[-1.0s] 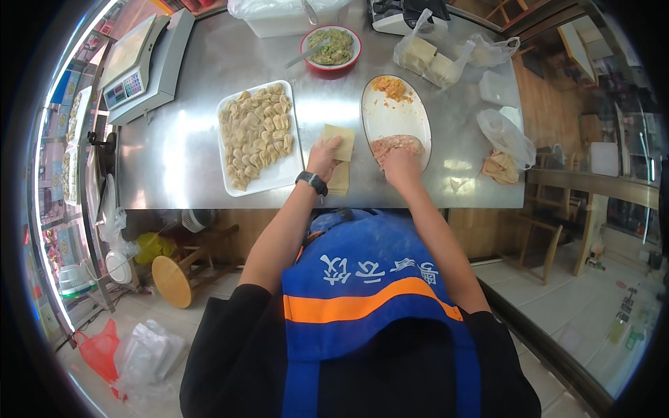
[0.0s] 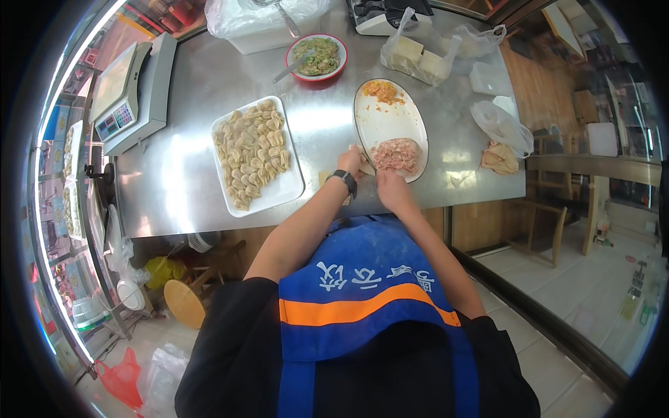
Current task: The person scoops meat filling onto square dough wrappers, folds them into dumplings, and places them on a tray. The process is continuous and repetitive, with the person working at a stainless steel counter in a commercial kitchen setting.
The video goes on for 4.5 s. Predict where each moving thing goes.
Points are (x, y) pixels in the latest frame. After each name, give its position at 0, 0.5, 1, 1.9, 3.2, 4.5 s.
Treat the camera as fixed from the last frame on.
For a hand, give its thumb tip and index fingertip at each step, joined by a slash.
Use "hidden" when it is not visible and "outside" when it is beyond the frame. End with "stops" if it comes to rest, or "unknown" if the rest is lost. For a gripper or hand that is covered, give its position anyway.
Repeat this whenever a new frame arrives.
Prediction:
small metal filling spatula: (369, 162) (401, 173) (377, 168) (375, 178) (369, 160) (382, 171)
left hand: (355, 145)/(363, 153) (342, 155)/(351, 158) (356, 151)/(364, 158) (344, 156)/(359, 156) (349, 148)/(356, 155) (367, 176)/(368, 164)
right hand: (380, 171)/(381, 181) (397, 177)/(397, 184) (387, 175)/(389, 182) (384, 187)/(389, 195) (379, 164)/(375, 176) (392, 176)/(395, 183)

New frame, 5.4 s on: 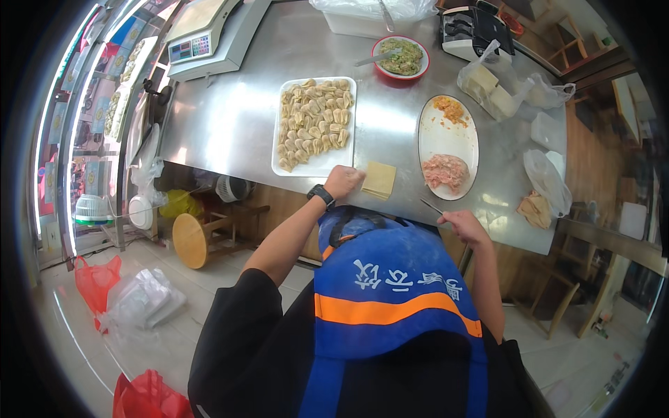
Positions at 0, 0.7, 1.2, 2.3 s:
small metal filling spatula: (432, 207) (442, 207) (441, 188) (443, 188)
square yellow dough wrapper: (379, 178) (379, 178) (384, 173) (407, 175)
left hand: (364, 173)/(353, 182) (365, 185)/(365, 180) (379, 185)/(378, 183) (405, 162)/(405, 164)
right hand: (444, 213)/(441, 223) (452, 217)/(446, 226) (442, 192)/(442, 199) (442, 189)/(441, 198)

